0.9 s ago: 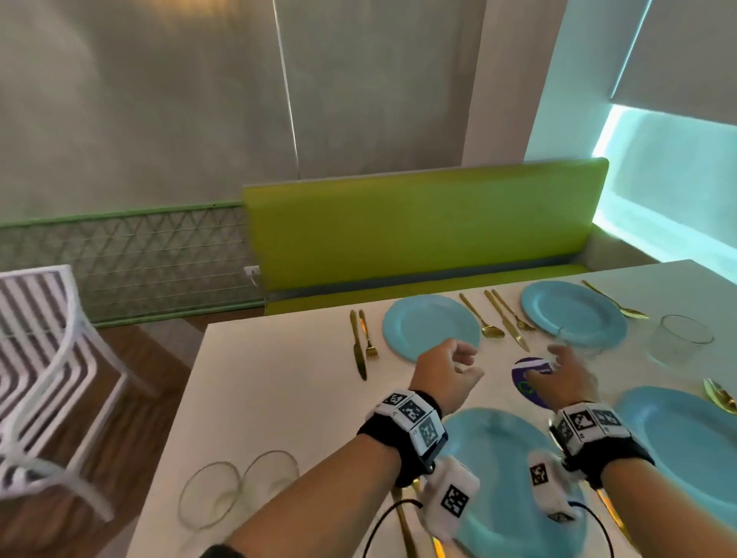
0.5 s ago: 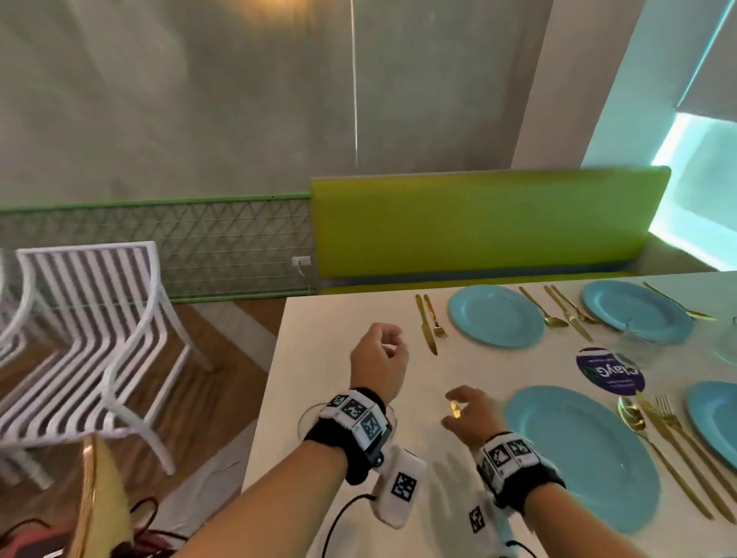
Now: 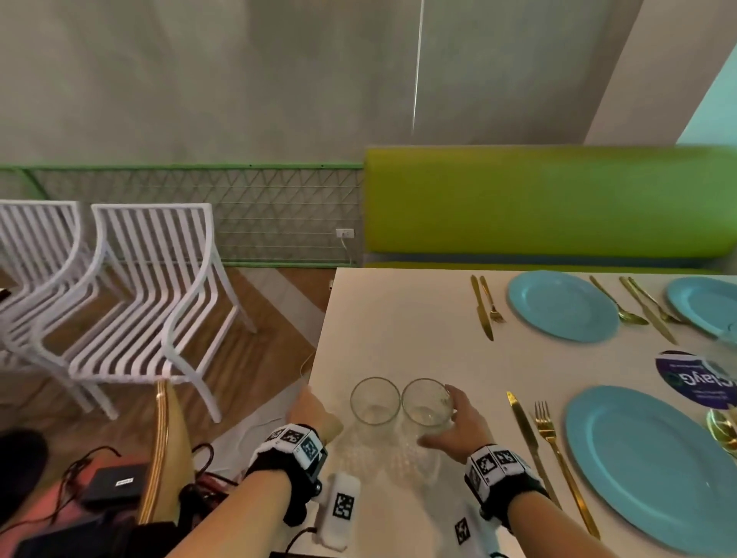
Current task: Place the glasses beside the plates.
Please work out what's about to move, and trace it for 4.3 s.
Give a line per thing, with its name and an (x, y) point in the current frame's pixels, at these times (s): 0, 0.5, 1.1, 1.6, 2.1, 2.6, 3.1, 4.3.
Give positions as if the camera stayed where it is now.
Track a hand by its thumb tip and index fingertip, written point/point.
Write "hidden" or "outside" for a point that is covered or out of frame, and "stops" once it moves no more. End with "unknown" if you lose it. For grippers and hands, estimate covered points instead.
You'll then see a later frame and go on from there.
clear drinking glass: (375, 410) (377, 407) (430, 348) (540, 298) (557, 304) (548, 300) (552, 293) (555, 334)
clear drinking glass: (426, 411) (426, 408) (503, 373) (646, 339) (667, 355) (659, 354) (658, 345) (658, 345)
left hand: (337, 422)/(306, 388) (394, 437)/(365, 392) (447, 376)/(414, 332) (559, 325)/(516, 288) (577, 329)/(534, 297) (567, 324)/(527, 290) (568, 316)/(530, 284) (519, 329)/(500, 309)
right hand: (420, 443)/(445, 389) (413, 437)/(435, 397) (483, 391)/(507, 365) (618, 350)/(646, 342) (643, 363)/(676, 362) (634, 363)/(668, 355) (646, 328)/(715, 295) (536, 342)/(558, 327)

